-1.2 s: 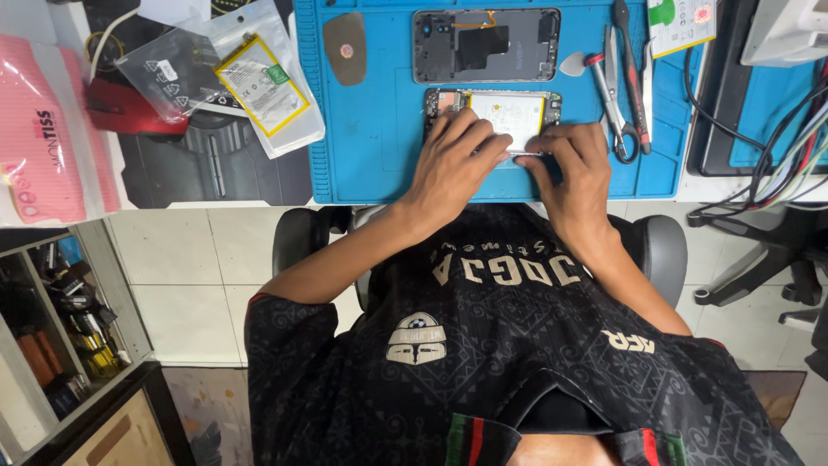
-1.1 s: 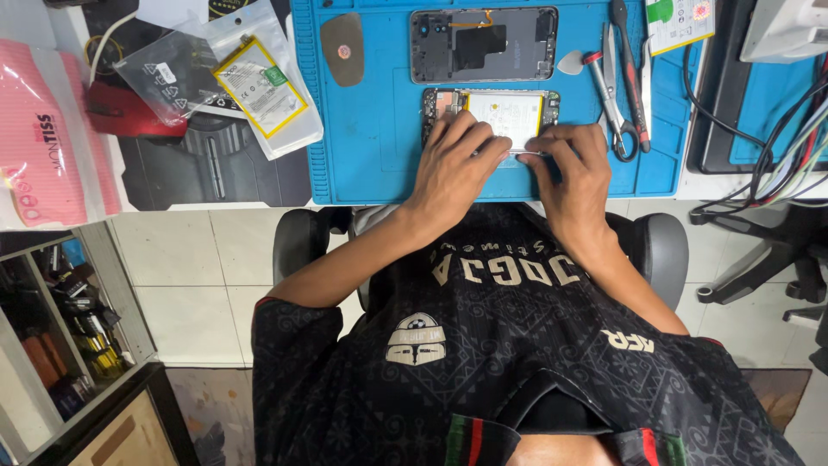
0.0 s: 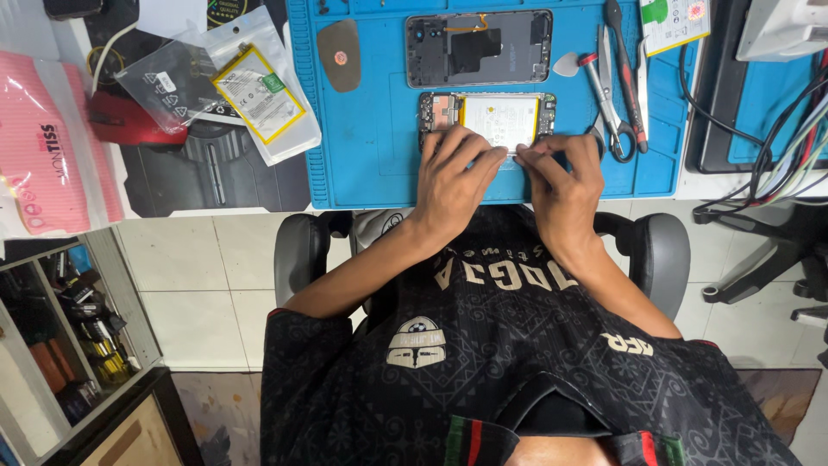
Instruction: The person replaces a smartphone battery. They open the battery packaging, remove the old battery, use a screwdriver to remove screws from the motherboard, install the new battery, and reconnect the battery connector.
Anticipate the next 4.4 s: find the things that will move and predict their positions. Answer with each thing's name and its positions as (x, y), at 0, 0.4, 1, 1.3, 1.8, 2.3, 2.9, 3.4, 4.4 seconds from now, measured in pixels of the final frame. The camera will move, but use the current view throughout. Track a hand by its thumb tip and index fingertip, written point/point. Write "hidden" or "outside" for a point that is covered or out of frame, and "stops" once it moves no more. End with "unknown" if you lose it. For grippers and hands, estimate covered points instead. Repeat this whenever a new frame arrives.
left hand: (500, 163)/(504, 147) (503, 153)/(497, 150) (495, 161)/(496, 151) (500, 159)/(500, 151) (501, 159)/(501, 152) (496, 163)/(499, 152) (498, 162)/(501, 155) (504, 168)/(503, 160) (510, 178)/(510, 145)
right hand: (523, 156)/(524, 148) (517, 156)/(515, 137) (513, 154)/(538, 126) (521, 166)/(537, 129) (531, 171)/(534, 130) (529, 170)/(530, 130) (533, 167)/(534, 132) (500, 120)/(495, 96) (591, 69)/(591, 42)

